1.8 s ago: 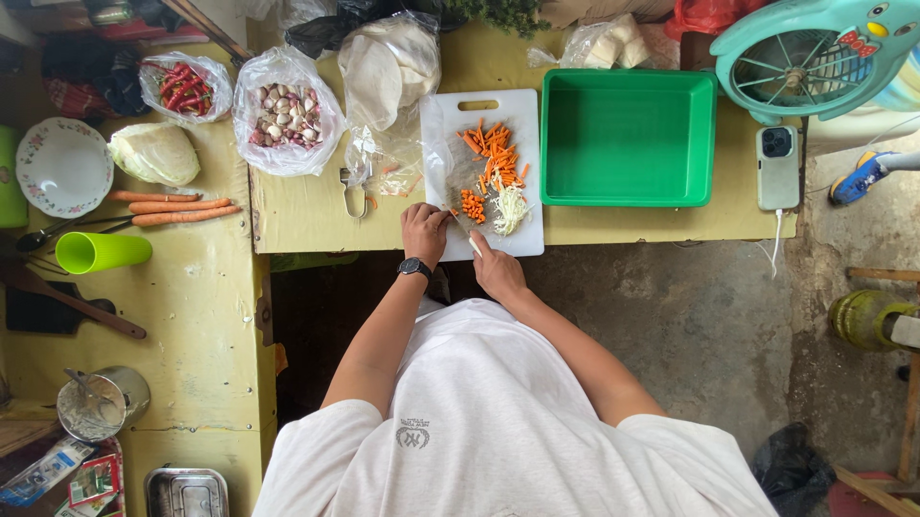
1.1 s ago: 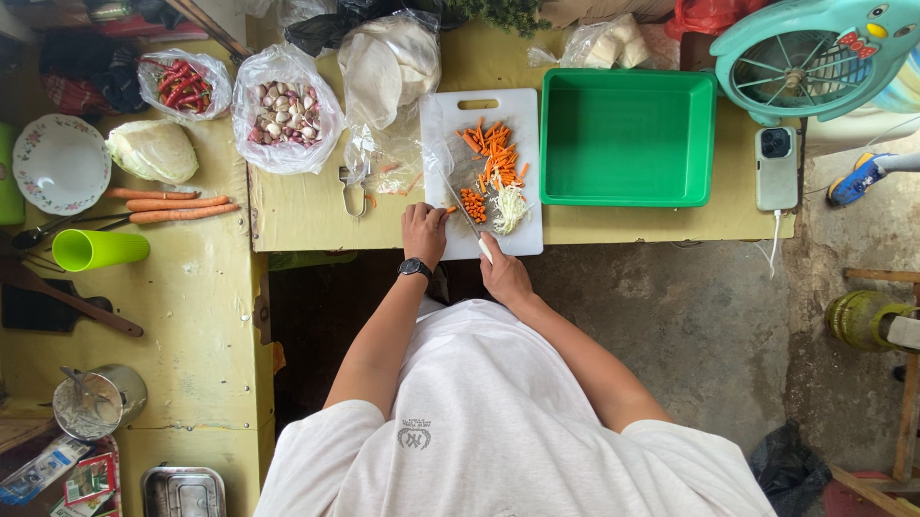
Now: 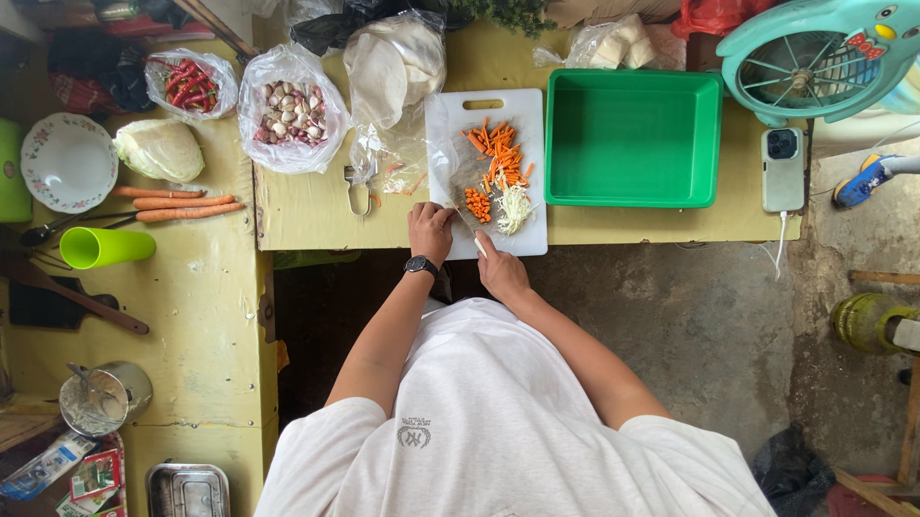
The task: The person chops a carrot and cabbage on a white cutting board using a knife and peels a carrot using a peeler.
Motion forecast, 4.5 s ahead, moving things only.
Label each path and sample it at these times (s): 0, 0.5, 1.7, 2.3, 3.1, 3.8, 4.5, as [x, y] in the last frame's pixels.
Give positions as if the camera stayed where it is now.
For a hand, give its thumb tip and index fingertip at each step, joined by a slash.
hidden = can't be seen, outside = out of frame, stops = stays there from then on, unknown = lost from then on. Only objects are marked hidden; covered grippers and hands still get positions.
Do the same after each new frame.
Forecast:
white-handled kitchen knife: [466, 220] [467, 225] [464, 225] [468, 227] [484, 217] [476, 232] [457, 198]
left hand: [452, 217]/[454, 212] [450, 216]/[451, 214] [451, 219]/[450, 217] [453, 220]/[451, 219] [469, 215]/[468, 212] [451, 216]/[450, 214] [390, 260]/[393, 273]
right hand: [479, 256]/[480, 229] [480, 259]/[480, 232] [480, 262]/[481, 234] [482, 261]/[482, 234] [498, 261]/[502, 234] [498, 270]/[498, 245] [469, 254]/[471, 220]

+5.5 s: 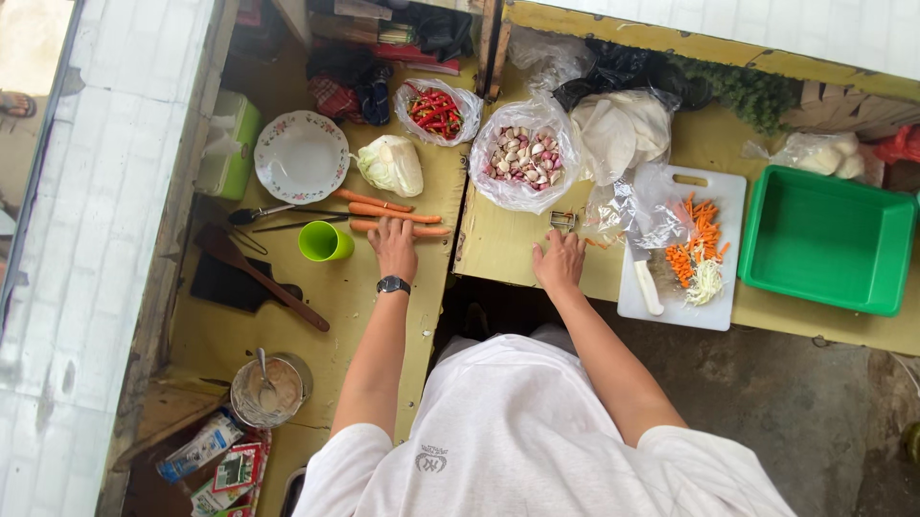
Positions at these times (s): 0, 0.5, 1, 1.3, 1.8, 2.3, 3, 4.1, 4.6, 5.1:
white-handled kitchen knife: [634, 258] [634, 258] [634, 258] [634, 258] [634, 258] [634, 258] [638, 263] [730, 294] [702, 294] [665, 291]
metal vegetable peeler: [562, 230] [569, 238] [606, 309] [635, 342] [573, 294] [517, 253] [530, 244] stops
whole carrot: [398, 228] [474, 256] [563, 292] [596, 328] [491, 300] [379, 250] [388, 229] stops
bunch of carrot sticks: hidden hidden hidden hidden hidden hidden hidden [716, 225] [681, 261] [668, 273]
left hand: [407, 238]/[409, 226] [465, 238]/[479, 237] [557, 270]/[569, 273] [589, 313]/[599, 308] [489, 290]/[480, 280] [381, 242]/[355, 231] [596, 295]/[602, 281] [716, 230]/[718, 222] [682, 262]/[675, 260] [670, 282]/[664, 265]
right hand: [535, 248]/[548, 239] [556, 244]/[563, 247] [622, 320]/[616, 316] [646, 351]/[636, 347] [573, 313]/[586, 287] [517, 268]/[537, 247] [657, 300]/[673, 291] [772, 349]/[760, 348] [748, 342]/[739, 343] [713, 335]/[709, 332]

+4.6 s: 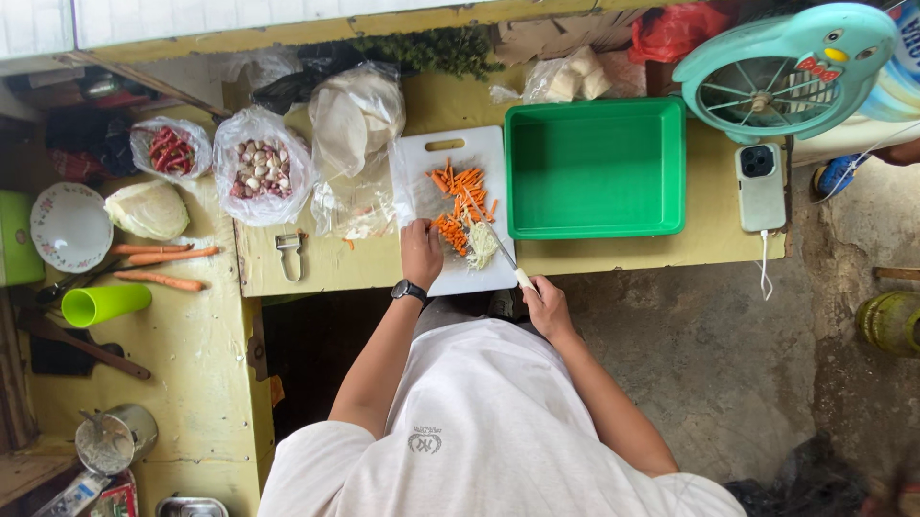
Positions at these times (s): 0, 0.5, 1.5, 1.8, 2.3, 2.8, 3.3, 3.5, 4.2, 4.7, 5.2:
white-handled kitchen knife: [502, 246] [460, 254] [454, 262] [450, 257] [447, 259] [441, 254] [457, 249] [478, 232] [530, 201] [523, 210] [475, 235]
bunch of carrot sticks: [436, 225] [424, 242] [426, 239] [427, 238] [424, 240] [423, 236] [439, 235] hidden hidden hidden hidden
bunch of carrot sticks: hidden hidden hidden hidden hidden hidden hidden hidden [474, 159] [478, 163] [433, 238]
left hand: [435, 227]/[431, 227] [428, 250]/[417, 236] [423, 248]/[423, 243] [422, 250]/[424, 245] [421, 248]/[421, 247] [420, 249]/[420, 247] [434, 237]/[433, 235] [445, 217]/[443, 209] [472, 167]/[474, 157] [477, 160]/[476, 154] [436, 240]/[433, 238]
right hand: [526, 288]/[525, 290] [483, 291]/[488, 288] [472, 294]/[479, 288] [463, 287]/[473, 284] [463, 291]/[471, 286] [456, 284]/[467, 281] [481, 290]/[487, 291] [498, 283]/[499, 283] [549, 253]/[545, 254] [543, 257]/[539, 257] [503, 276]/[506, 276]

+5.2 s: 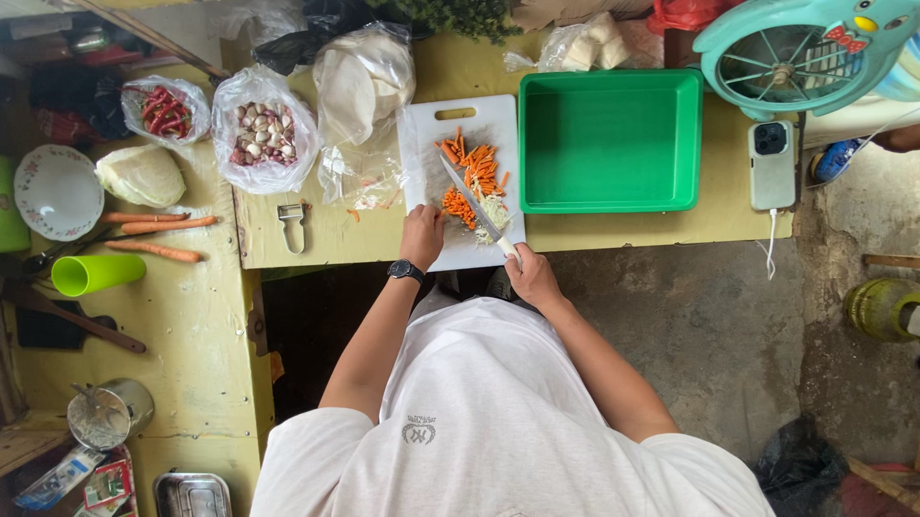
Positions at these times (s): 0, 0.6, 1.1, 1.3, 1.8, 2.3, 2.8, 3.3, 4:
white-handled kitchen knife: [480, 213] [457, 230] [462, 230] [463, 228] [454, 231] [450, 242] [451, 237] [449, 244] [450, 229]
left hand: [441, 216]/[438, 214] [434, 230]/[430, 219] [427, 224]/[433, 218] [427, 217]/[427, 215] [435, 233]/[433, 224] [433, 236]/[433, 231] stops
right hand: [510, 255]/[512, 255] [484, 264]/[491, 260] [486, 264]/[491, 260] [488, 265]/[493, 263] [482, 270]/[488, 268] [476, 277]/[483, 270] [473, 270]/[482, 266] [472, 276]/[480, 271] [477, 270]/[486, 266]

